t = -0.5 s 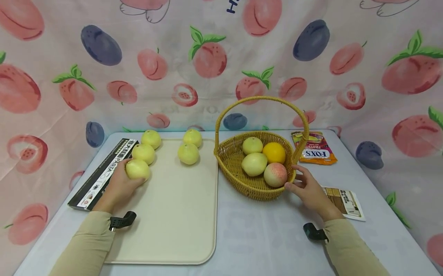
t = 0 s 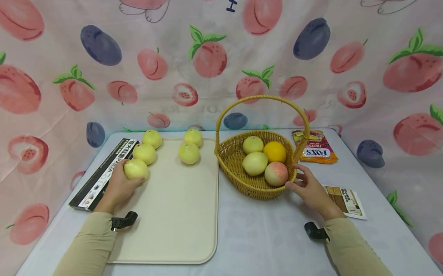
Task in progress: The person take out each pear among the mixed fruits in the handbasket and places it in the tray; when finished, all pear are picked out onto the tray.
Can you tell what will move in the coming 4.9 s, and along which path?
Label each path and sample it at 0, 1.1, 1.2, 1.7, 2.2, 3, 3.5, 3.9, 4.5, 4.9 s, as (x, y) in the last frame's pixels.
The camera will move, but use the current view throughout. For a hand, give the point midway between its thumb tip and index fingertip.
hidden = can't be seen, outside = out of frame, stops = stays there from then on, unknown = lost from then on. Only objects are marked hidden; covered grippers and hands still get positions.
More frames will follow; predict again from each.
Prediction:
left hand: (138, 168) (133, 163) (134, 161) (186, 171) (232, 177) (254, 160) (254, 159) (254, 159) (256, 163) (258, 161)

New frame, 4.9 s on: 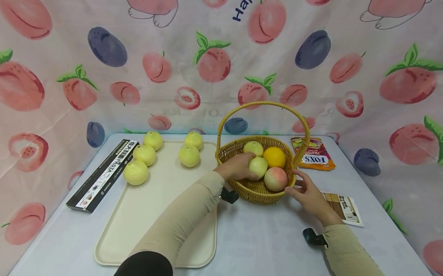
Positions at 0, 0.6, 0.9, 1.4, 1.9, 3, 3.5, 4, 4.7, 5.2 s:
yellow-green pear: (257, 167) (257, 167) (257, 167) (256, 168) (257, 164) (237, 167) (219, 165) (206, 167) (192, 171) (187, 173)
left hand: (258, 165) (259, 164) (259, 164) (258, 164) (258, 160) (238, 165) (221, 163) (207, 165) (194, 170) (188, 170)

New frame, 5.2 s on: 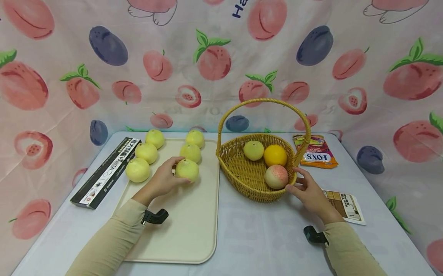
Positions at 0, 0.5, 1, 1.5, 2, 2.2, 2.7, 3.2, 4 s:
left hand: (189, 168) (188, 170) (187, 167) (187, 165) (186, 164) (186, 160) (206, 158) (248, 152) (258, 150)

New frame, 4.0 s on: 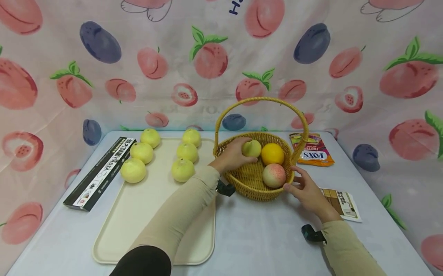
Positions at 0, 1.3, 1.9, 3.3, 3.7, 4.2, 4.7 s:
yellow-green pear: (252, 150) (252, 151) (253, 153) (258, 159) (260, 160) (245, 156) (208, 152)
left hand: (256, 149) (256, 151) (256, 153) (262, 157) (262, 156) (246, 153) (210, 148)

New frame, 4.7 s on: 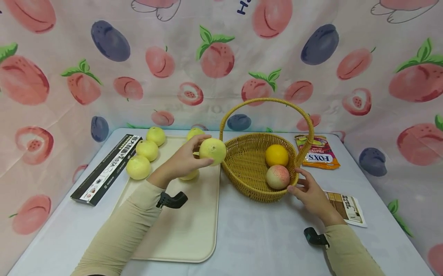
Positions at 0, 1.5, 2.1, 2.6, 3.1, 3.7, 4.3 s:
yellow-green pear: (213, 152) (165, 157) (167, 161) (169, 164) stops
left hand: (214, 147) (165, 152) (167, 156) (170, 158) (171, 156) (170, 156) (171, 159)

